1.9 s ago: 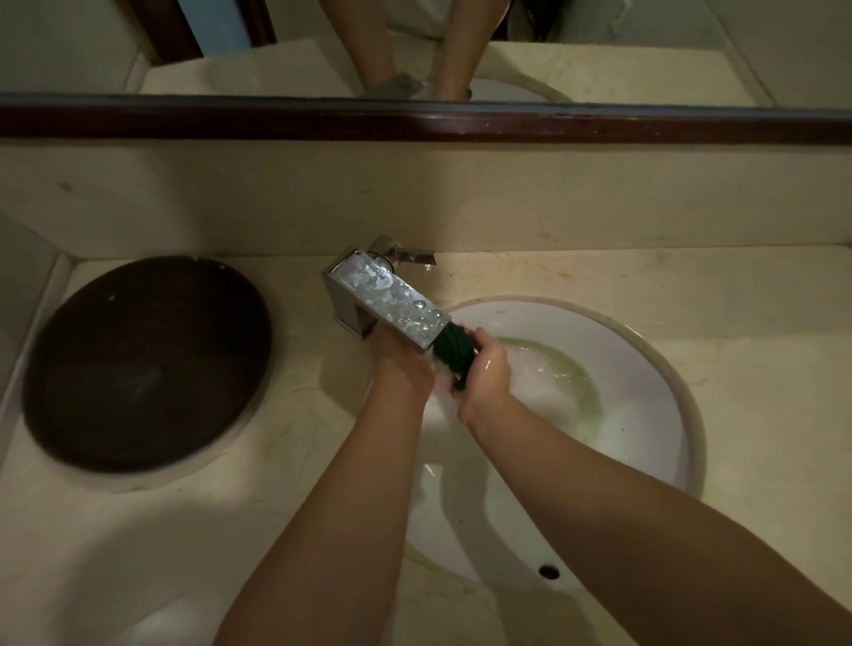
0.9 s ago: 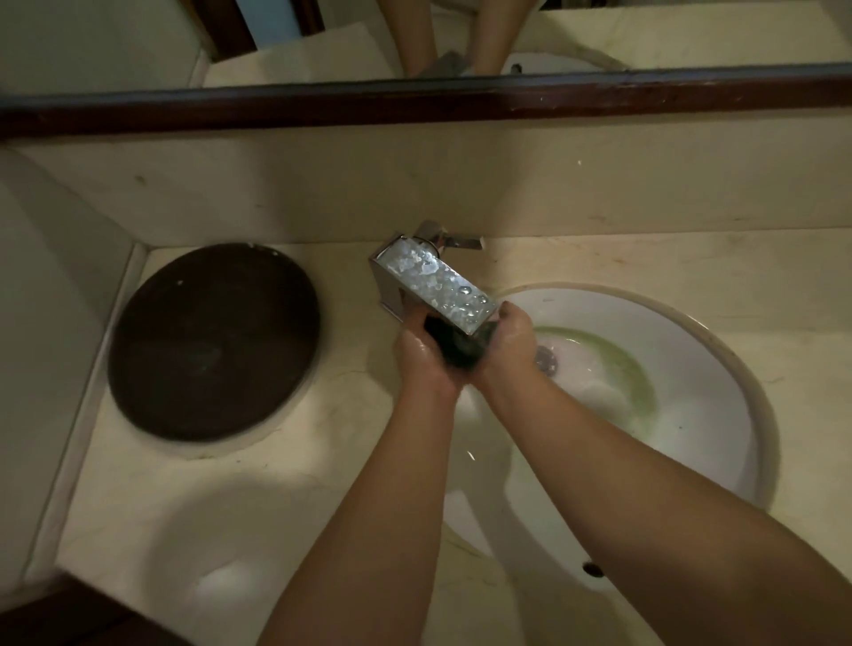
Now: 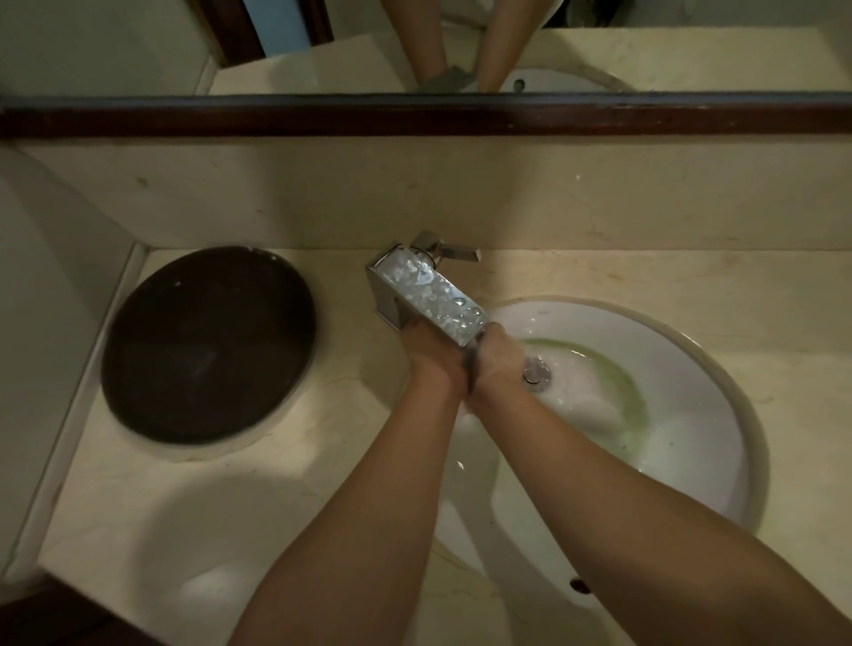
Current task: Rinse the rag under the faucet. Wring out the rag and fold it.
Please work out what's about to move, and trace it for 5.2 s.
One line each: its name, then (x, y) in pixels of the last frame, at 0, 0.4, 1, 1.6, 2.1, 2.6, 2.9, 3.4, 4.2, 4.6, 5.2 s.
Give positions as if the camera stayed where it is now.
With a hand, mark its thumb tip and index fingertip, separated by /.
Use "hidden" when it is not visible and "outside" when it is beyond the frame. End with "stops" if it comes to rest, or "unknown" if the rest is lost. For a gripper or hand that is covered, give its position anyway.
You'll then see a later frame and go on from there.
dark green rag: (471, 360) (492, 360) (509, 378) (641, 438) (631, 394) (642, 386) (784, 437) (733, 403) (667, 359) (700, 393) outside
chrome faucet lever: (459, 252) (458, 252) (462, 265) (490, 286) stops
left hand: (427, 307)/(452, 306) (447, 300)/(471, 313) (473, 318)/(482, 336) (613, 329)/(613, 369) (612, 324)/(619, 355) (629, 298)/(647, 340) (675, 424)/(774, 354) (678, 355)/(675, 319) (649, 411)/(649, 413) (704, 459)/(715, 370) unknown
right hand: (472, 338)/(479, 339) (498, 250)/(479, 259) (505, 247)/(478, 275) (685, 401)/(555, 429) (630, 460)/(632, 448) (652, 433)/(685, 438) (722, 473)/(809, 503) (685, 435)/(743, 445) (675, 363)/(661, 363) (726, 357)/(706, 393) outside

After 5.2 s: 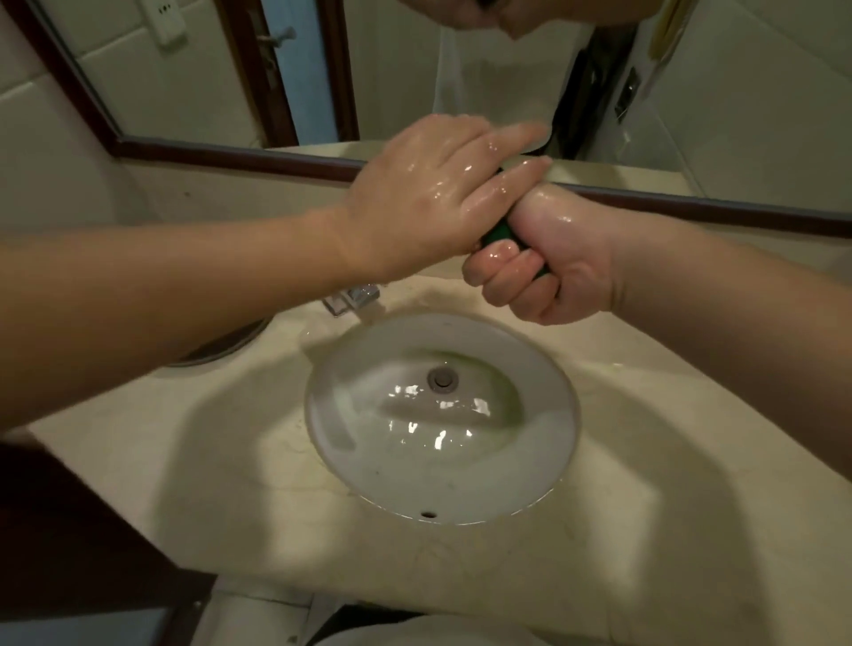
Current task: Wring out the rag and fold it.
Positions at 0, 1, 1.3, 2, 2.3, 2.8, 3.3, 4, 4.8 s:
dark green rag: (503, 232) (479, 235) (469, 253) (438, 362) (367, 360) (187, 319) (168, 296) (206, 293) (185, 444)
left hand: (506, 161)/(527, 142) (474, 234)/(469, 241) (463, 261)/(468, 267) (426, 363)/(415, 343) (313, 341)/(324, 354) (102, 349)/(106, 333) (94, 199)/(69, 219) (39, 295)/(62, 271) (116, 508)/(147, 475)
right hand: (468, 222)/(490, 236) (493, 183)/(485, 231) (484, 214)/(478, 260) (449, 323)/(429, 360) (411, 311)/(413, 347) (221, 230)/(217, 248) (215, 151)/(211, 177) (308, 167)/(294, 166) (318, 411)/(319, 419)

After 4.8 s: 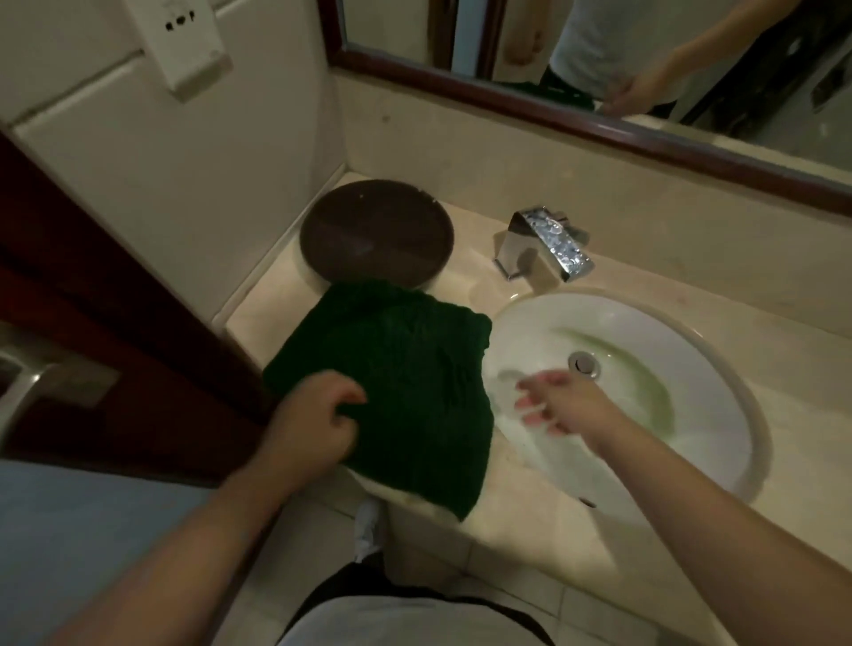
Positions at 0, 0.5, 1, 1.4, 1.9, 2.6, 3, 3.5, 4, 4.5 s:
dark green rag: (397, 384) (392, 379) (336, 368) (337, 362) (341, 381) (357, 366) (362, 362) (363, 356) (366, 381) (354, 369)
left hand: (340, 429)/(360, 404) (452, 476)/(452, 477) (265, 406)/(269, 391) (266, 380)/(254, 376) (269, 405)/(272, 394) (265, 307)/(284, 334) (264, 298)/(311, 323) (370, 363)/(358, 356) (332, 425)/(344, 420) (324, 375)/(300, 364)
right hand: (527, 383)/(518, 388) (483, 352)/(476, 359) (375, 259)/(379, 257) (371, 344)/(391, 370) (397, 419)/(401, 414) (425, 344)/(421, 348) (394, 338)/(398, 316) (402, 339)/(415, 341) (407, 374)/(412, 362) (374, 336)/(405, 338)

